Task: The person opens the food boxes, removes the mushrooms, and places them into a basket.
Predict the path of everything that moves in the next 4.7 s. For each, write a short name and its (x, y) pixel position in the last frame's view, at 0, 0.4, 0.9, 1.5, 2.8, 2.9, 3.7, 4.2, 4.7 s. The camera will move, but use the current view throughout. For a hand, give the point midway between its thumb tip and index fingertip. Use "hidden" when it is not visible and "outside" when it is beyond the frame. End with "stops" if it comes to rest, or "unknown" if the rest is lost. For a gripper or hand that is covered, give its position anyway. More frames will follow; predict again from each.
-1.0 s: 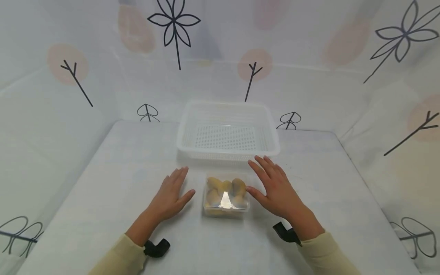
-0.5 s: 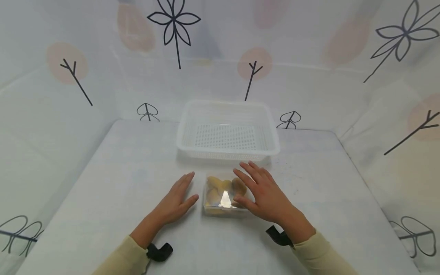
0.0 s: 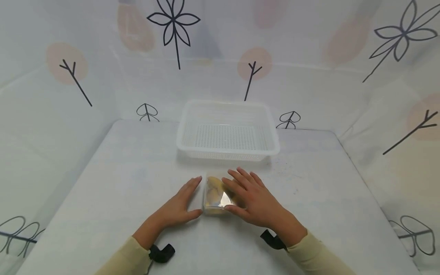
left hand: (208, 195) (212, 195) (215, 194) (219, 194) stops
right hand: (230, 195) (226, 200) (226, 202) (226, 202) (222, 200) (223, 199) (227, 180) (233, 151) (238, 142)

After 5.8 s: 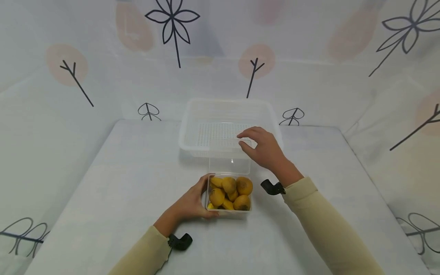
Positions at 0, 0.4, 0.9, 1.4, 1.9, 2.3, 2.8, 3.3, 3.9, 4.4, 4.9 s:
yellow mushroom: (225, 184) (225, 184) (225, 184) (225, 184) (224, 185) (224, 185) (226, 177) (231, 162) (240, 139) (248, 126) (253, 127)
right hand: (245, 141) (243, 152) (236, 170) (232, 188) (231, 189) (230, 189) (235, 180) (240, 166) (251, 143) (259, 131) (262, 130)

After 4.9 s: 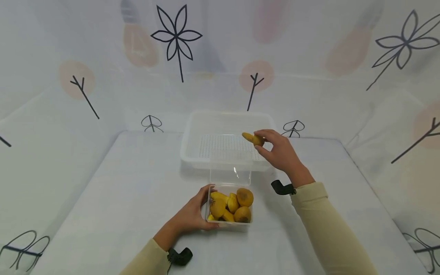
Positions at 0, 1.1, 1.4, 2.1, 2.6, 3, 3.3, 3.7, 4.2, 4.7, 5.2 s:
yellow mushroom: (253, 139) (259, 148) (259, 150) (255, 158) stops
right hand: (262, 141) (263, 149) (263, 151) (263, 151) (264, 152) (263, 159) (259, 165) (252, 175) (246, 188) (244, 195) (243, 202)

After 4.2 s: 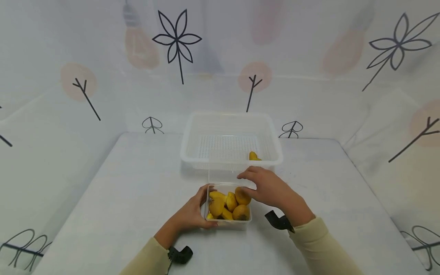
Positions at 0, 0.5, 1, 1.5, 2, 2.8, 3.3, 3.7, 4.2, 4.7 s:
yellow mushroom: (243, 196) (243, 196) (240, 195) (240, 194) (239, 192) (239, 187) (244, 178) (245, 172) (248, 151) (249, 133)
right hand: (246, 187) (244, 193) (242, 200) (243, 199) (244, 197) (245, 192) (249, 181) (252, 173) (258, 150) (261, 133)

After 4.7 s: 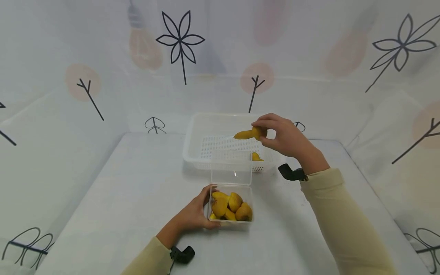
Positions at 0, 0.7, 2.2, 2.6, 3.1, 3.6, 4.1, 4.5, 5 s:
yellow mushroom: (252, 134) (251, 127) (250, 145) stops
right hand: (263, 133) (263, 128) (264, 135) (266, 135) (264, 136) (262, 138) (252, 148) (244, 158) (228, 178)

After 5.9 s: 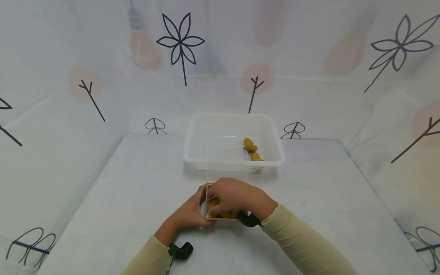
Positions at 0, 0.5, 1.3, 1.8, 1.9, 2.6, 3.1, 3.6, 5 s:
yellow mushroom: (214, 204) (214, 204) (215, 203) (214, 192) (214, 189) (220, 163) (226, 146) (233, 133) (243, 154)
right hand: (216, 211) (217, 212) (218, 206) (216, 193) (216, 190) (227, 163) (236, 145) (246, 132) (254, 142)

